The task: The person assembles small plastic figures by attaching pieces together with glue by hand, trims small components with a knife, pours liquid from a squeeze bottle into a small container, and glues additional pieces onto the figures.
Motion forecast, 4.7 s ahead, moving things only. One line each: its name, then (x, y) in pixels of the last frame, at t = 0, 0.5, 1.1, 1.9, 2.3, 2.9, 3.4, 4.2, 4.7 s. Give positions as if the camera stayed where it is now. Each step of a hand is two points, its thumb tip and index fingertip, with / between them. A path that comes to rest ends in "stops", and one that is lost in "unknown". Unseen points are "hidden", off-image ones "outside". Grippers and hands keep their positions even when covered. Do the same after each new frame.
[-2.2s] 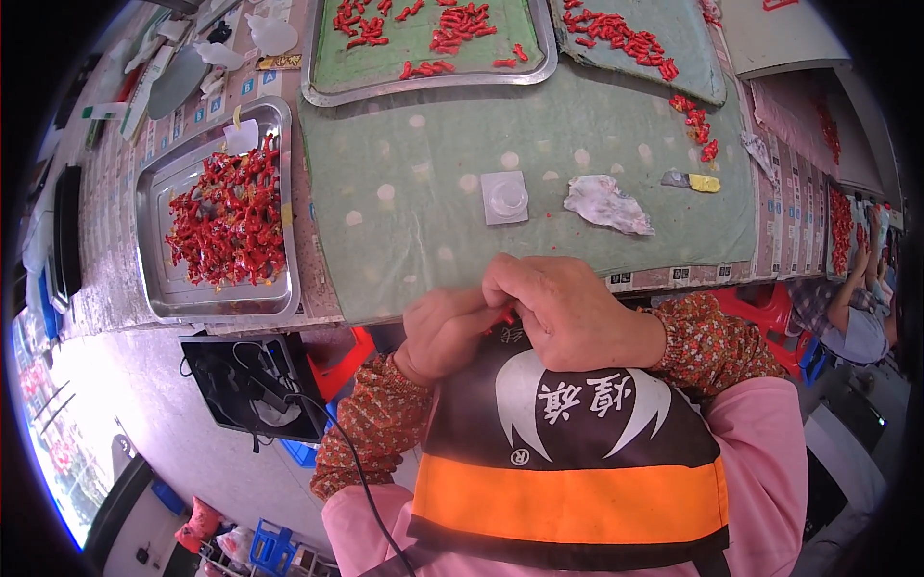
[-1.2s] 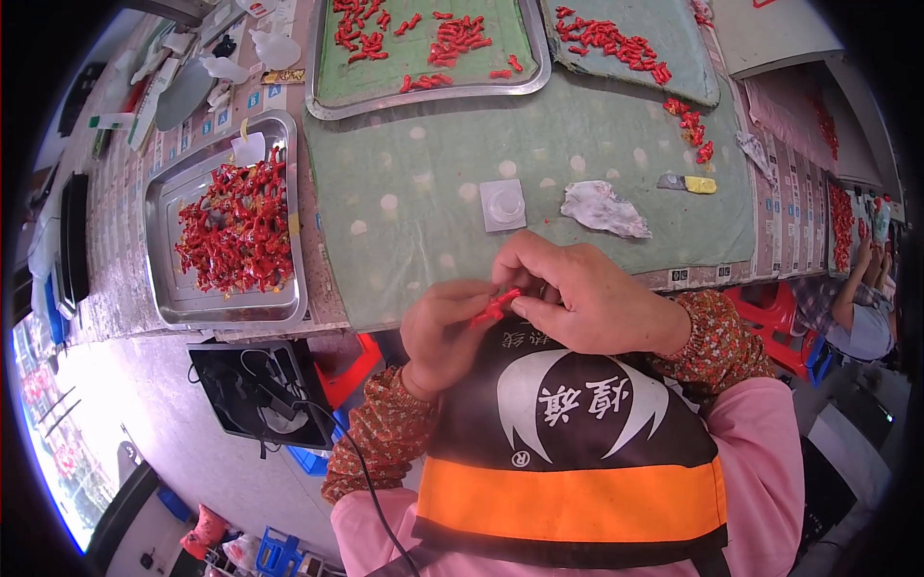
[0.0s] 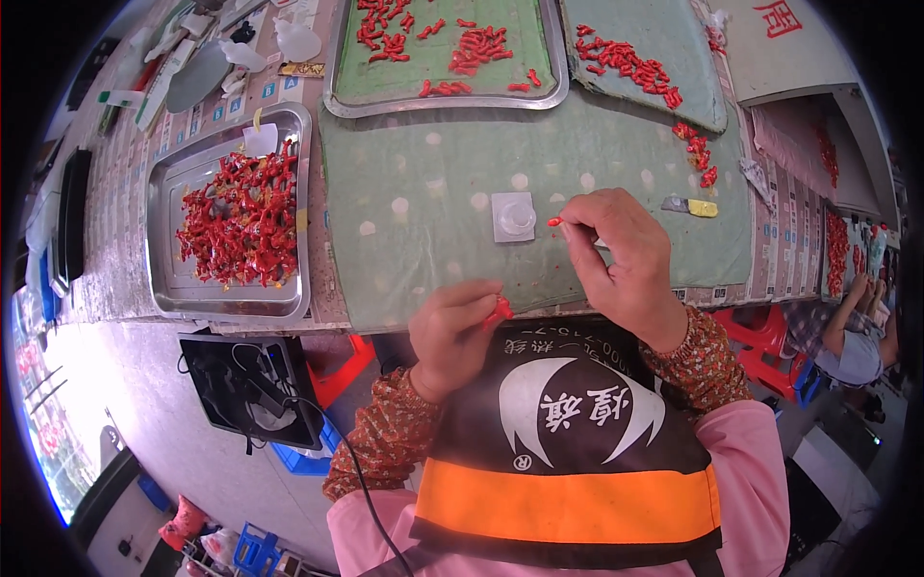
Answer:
red plastic figure: (500, 310) (504, 306) (504, 306) (499, 312) (499, 316) (501, 321) (509, 324) (519, 327) (520, 327)
small red plastic piece: (554, 222) (533, 211) (533, 222) (523, 288) (518, 297) (513, 309) (518, 314) hidden hidden
left hand: (505, 311)/(487, 303) (506, 305)/(490, 300) (505, 303)/(491, 299) (502, 308)/(487, 305) (499, 312)/(485, 311) (497, 315)/(487, 320) (500, 325)/(502, 324) stops
right hand: (568, 228)/(565, 218) (556, 228)/(538, 211) (555, 222)/(547, 214) (534, 289)/(535, 287) (535, 299)/(536, 293) (526, 309)/(529, 299) (532, 313)/(532, 302) stops

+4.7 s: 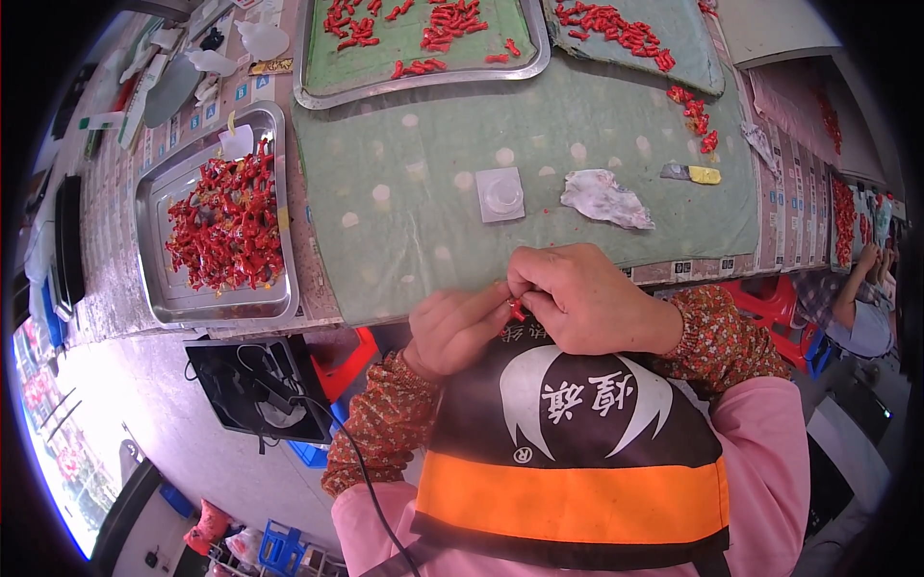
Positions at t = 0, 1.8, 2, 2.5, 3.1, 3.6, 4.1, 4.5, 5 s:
red plastic figure: (517, 310) (517, 312) (517, 312) (518, 312) (512, 308) (481, 281) (491, 283) stops
left hand: (499, 313)/(500, 308) (497, 314)/(502, 308) (498, 313)/(501, 309) (498, 313)/(501, 309) (504, 306)/(499, 301) (483, 293)/(481, 266) (476, 291)/(502, 277) (480, 295)/(501, 281) (487, 290)/(501, 281)
right hand: (531, 299)/(529, 288) (530, 300)/(528, 290) (530, 300)/(529, 290) (529, 299)/(530, 291) (528, 295)/(527, 285) (526, 279)/(510, 256) (522, 276)/(524, 265) stops

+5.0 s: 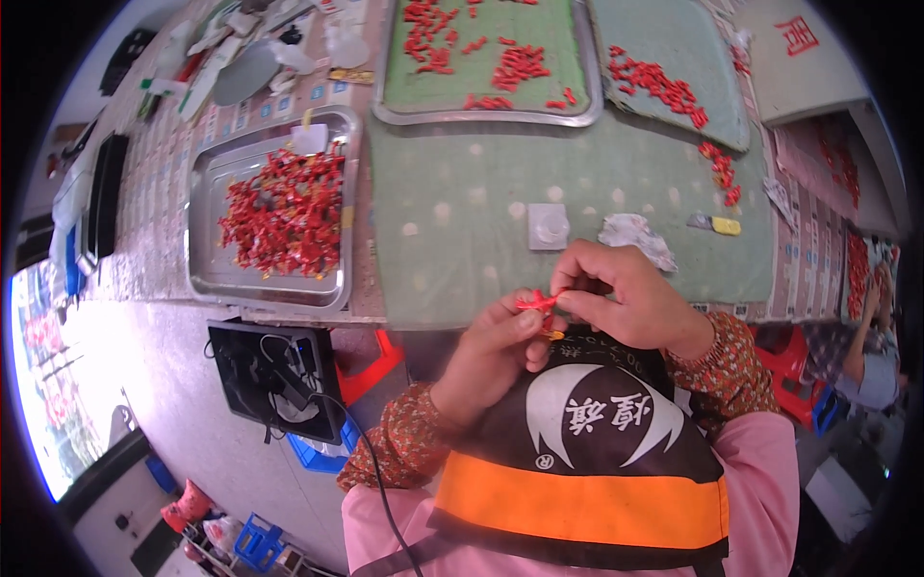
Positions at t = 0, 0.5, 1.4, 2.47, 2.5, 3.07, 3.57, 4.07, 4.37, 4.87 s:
red plastic figure: (539, 306) (332, 237) hidden hidden hidden hidden hidden hidden hidden hidden
crumpled white cloth: (635, 238) (635, 238) (627, 229) (635, 200) stops
left hand: (528, 310)/(540, 306) (345, 244)/(329, 234) (353, 247)/(329, 231) (453, 278)/(453, 265) (456, 275)/(456, 262) (427, 279)/(423, 269) (417, 294)/(415, 287) (414, 295)/(410, 289) (424, 291)/(421, 283) (435, 285)/(437, 276)
right hand: (564, 303)/(564, 294) (617, 271)/(612, 256) (643, 242)/(641, 221) (809, 178)/(828, 174) (815, 175)/(834, 173) (773, 97)/(789, 93) (777, 72)/(786, 71) (812, 108)/(814, 108) (812, 99)/(811, 97) (821, 102)/(817, 98)

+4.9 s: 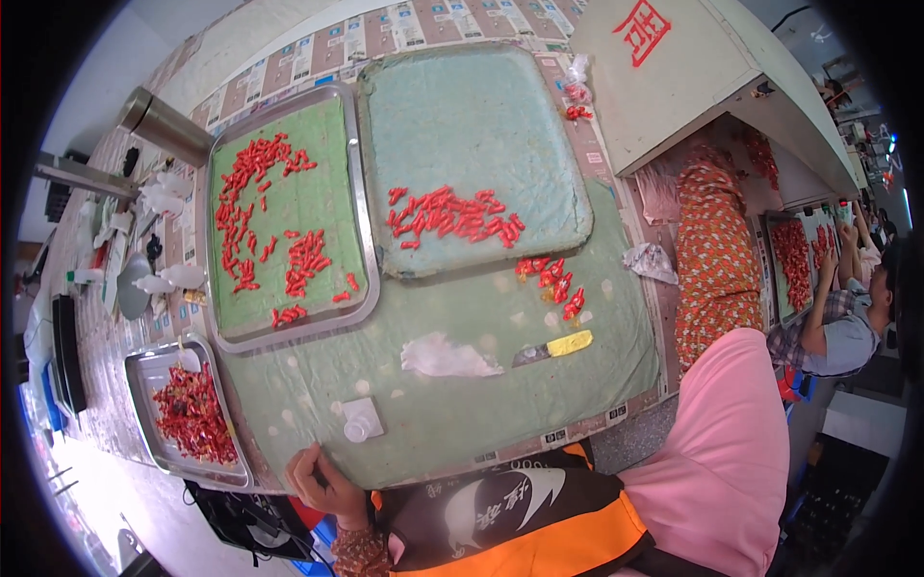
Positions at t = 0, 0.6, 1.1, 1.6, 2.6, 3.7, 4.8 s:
handful of red plastic figures: hidden (689, 248) (483, 312) (471, 304) stops
left hand: (314, 453)/(312, 446) (320, 442)/(316, 438) (324, 438)/(322, 432) (329, 440)/(326, 432) (352, 460)/(348, 454) (277, 424)/(271, 406) (294, 421)/(285, 403)
right hand: (706, 83)/(700, 80) (691, 222)/(695, 215) (475, 322)/(472, 306) (534, 310)/(525, 292) (600, 296)/(603, 281) (489, 326)/(483, 320) (577, 353)/(575, 340)

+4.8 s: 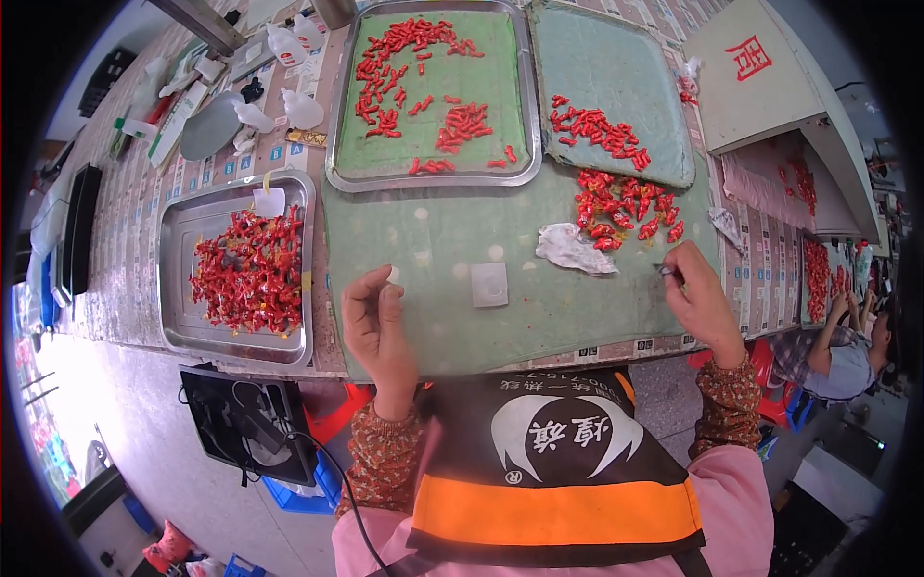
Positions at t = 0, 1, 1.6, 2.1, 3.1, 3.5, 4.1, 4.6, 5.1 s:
yellow-handled knife: (666, 270) (488, 98) (479, 118) (526, 112) (545, 306) (561, 311) (574, 358) (570, 366) (549, 365)
bunch of small red plastic pieces: (463, 125) (467, 122) (475, 126) (511, 130) (547, 267) (557, 321) (556, 312) stops
left hand: (388, 291)/(382, 270) (416, 289)/(416, 278) (414, 286)/(416, 276) (407, 288)/(408, 274) (514, 367)/(523, 359) (515, 361)/(515, 340) (523, 373)/(521, 350) (507, 362)/(510, 352) (496, 361)/(497, 355)
right hand: (668, 280)/(670, 267) (477, 127)/(479, 95) (471, 141)/(472, 123) (508, 146)/(509, 135) (544, 308)/(550, 293) (539, 325)/(547, 314) (538, 368)/(540, 363) (542, 369)/(541, 359) (551, 378)/(556, 362)

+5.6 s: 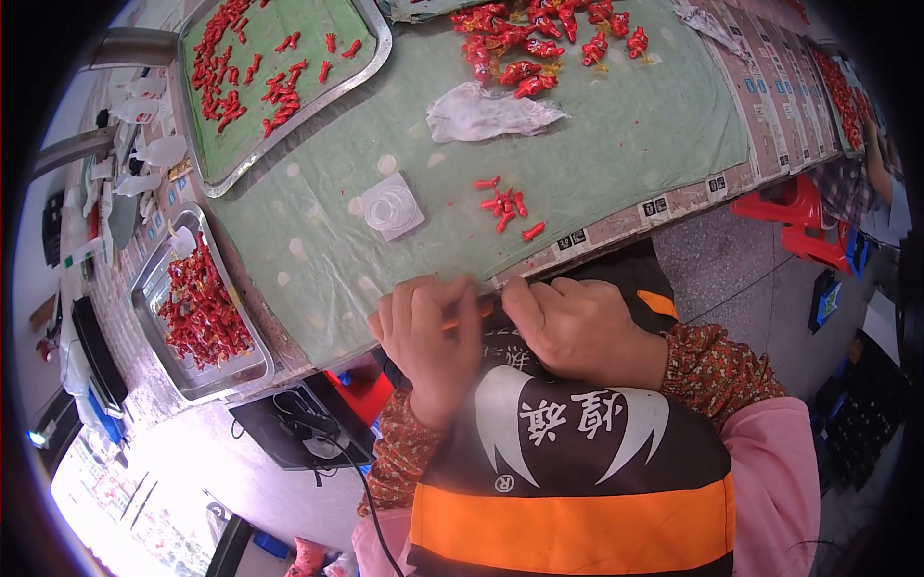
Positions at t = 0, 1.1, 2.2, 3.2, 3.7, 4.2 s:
yellow-handled knife: (498, 288) (487, 292) (543, 220) (547, 266) (535, 274) (525, 274)
small red plastic piece: (533, 231) (533, 231) (533, 231) (506, 263) stops
left hand: (463, 292)/(458, 285) (463, 294)/(455, 296) (413, 290)/(402, 281) (500, 275)/(488, 267) (504, 273)/(497, 268) (501, 278)/(498, 271)
right hand: (525, 310)/(523, 291) (518, 309)/(528, 304) (554, 236)/(552, 217) (563, 286)/(562, 264) (561, 296)/(558, 274) (553, 296)/(561, 283)

